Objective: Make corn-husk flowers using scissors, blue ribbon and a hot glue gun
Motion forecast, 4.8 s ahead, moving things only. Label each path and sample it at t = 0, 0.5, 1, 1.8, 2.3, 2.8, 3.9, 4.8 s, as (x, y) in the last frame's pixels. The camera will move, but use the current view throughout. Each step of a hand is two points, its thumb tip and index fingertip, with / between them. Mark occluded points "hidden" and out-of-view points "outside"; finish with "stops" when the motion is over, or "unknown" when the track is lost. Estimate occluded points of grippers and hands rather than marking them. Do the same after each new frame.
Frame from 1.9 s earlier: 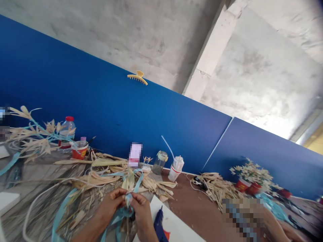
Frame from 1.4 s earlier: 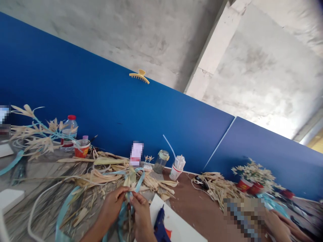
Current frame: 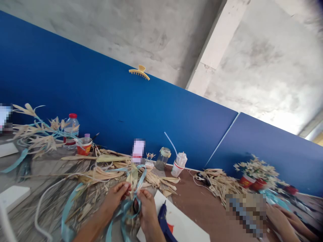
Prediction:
left hand: (130, 182)/(131, 186) (137, 195)/(135, 192) (132, 194)/(137, 193) (132, 195)/(135, 186) (137, 191)/(138, 192) (137, 193)/(138, 192) (137, 196)/(138, 195) (138, 195)/(133, 199)
right hand: (137, 190)/(137, 194) (134, 193)/(133, 196) (133, 195)/(130, 196) (136, 193)/(134, 197) (137, 192)/(133, 197) unknown

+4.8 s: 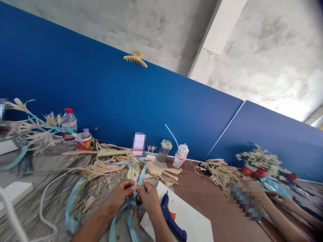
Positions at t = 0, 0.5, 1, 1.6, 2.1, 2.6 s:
left hand: (139, 187)/(135, 191) (136, 182)/(134, 185) (136, 184)/(134, 185) (136, 182)/(135, 185) (133, 181)/(131, 181) (134, 183)/(130, 179)
right hand: (137, 186)/(138, 193) (136, 188)/(132, 193) (135, 189)/(130, 192) (137, 186)/(137, 192) (145, 176)/(144, 175) (173, 201)/(171, 198)

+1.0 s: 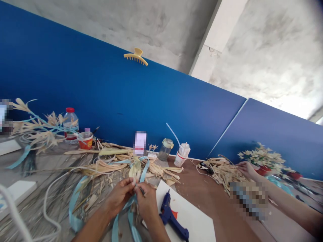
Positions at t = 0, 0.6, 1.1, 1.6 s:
left hand: (138, 183)/(136, 184) (138, 181)/(137, 184) (135, 180)/(132, 179) (136, 182)/(132, 178)
right hand: (137, 188)/(132, 191) (139, 184)/(139, 190) (147, 175)/(145, 174) (175, 200)/(173, 196)

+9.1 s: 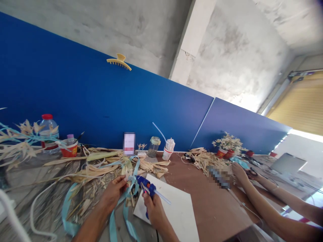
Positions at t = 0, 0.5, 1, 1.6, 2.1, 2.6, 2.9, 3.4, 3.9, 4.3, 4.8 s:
dark blue hot glue gun: hidden (147, 187) (159, 190) (163, 203) stops

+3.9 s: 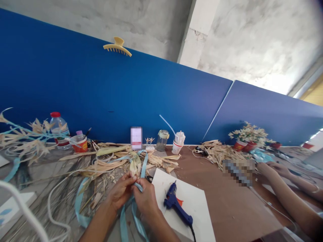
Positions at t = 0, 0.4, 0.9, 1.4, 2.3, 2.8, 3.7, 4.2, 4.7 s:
right hand: (135, 186)/(130, 183) (135, 185)/(131, 182) (137, 183)/(137, 186) (140, 177)/(141, 187) (138, 182)/(138, 186) (140, 181)/(140, 184) (143, 178)/(145, 183) (147, 176)/(146, 174) (159, 168)/(160, 163)

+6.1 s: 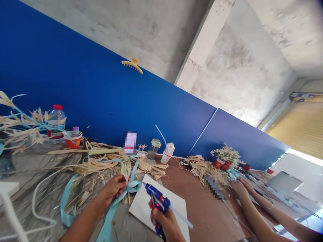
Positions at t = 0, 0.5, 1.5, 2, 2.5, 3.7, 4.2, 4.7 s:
dark blue hot glue gun: (158, 200) (143, 198) (141, 197) (141, 197) (139, 198) (155, 200) (159, 207) (159, 207)
right hand: (155, 208)/(149, 205) (140, 207)/(136, 207) (137, 204)/(134, 206) (136, 205)/(134, 207) (135, 205)/(134, 208) (152, 207)/(154, 207) (160, 199)/(158, 193) (131, 180)/(128, 186)

